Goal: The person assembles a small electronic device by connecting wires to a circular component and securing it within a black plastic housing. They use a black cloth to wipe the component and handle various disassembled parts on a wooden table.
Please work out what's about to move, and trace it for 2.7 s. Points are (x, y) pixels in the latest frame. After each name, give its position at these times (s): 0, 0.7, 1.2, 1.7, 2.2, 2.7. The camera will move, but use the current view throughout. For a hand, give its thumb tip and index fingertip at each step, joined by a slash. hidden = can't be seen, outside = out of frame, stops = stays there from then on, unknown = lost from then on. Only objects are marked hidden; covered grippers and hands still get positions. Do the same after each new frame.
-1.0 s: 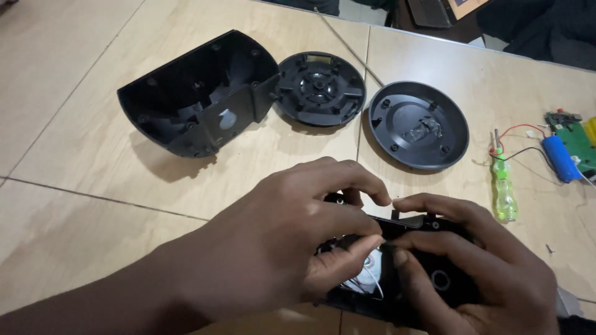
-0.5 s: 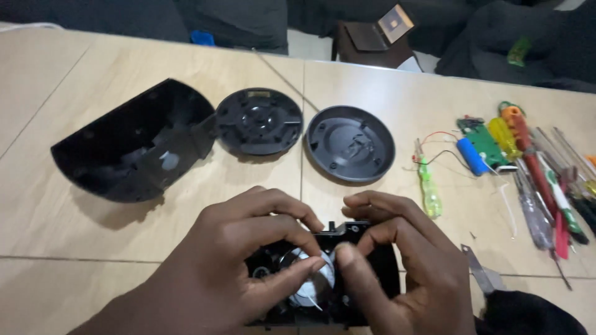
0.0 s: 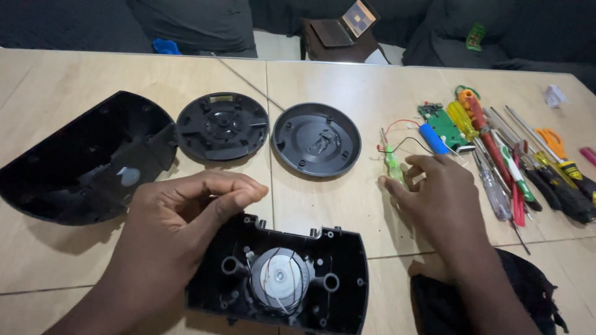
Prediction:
black plastic housing with speaker: (279, 276) (280, 265) (273, 278) (282, 269) (222, 257) (218, 256)
green tester screwdriver: (391, 163) (338, 198) (393, 185) (369, 194) stops
black cloth: (489, 296) (489, 296) (489, 296) (462, 327) (370, 299) (415, 298)
left hand: (250, 192)/(262, 200) (245, 175)/(257, 181) (240, 180)/(256, 190) (297, 326)/(304, 210) (342, 319)/(342, 255) (409, 290)/(404, 275)
right hand: (385, 181)/(405, 164) (366, 177)/(378, 215) (407, 190)/(414, 181) (459, 314)/(458, 294) (366, 291)/(367, 277) (437, 250)/(417, 240)

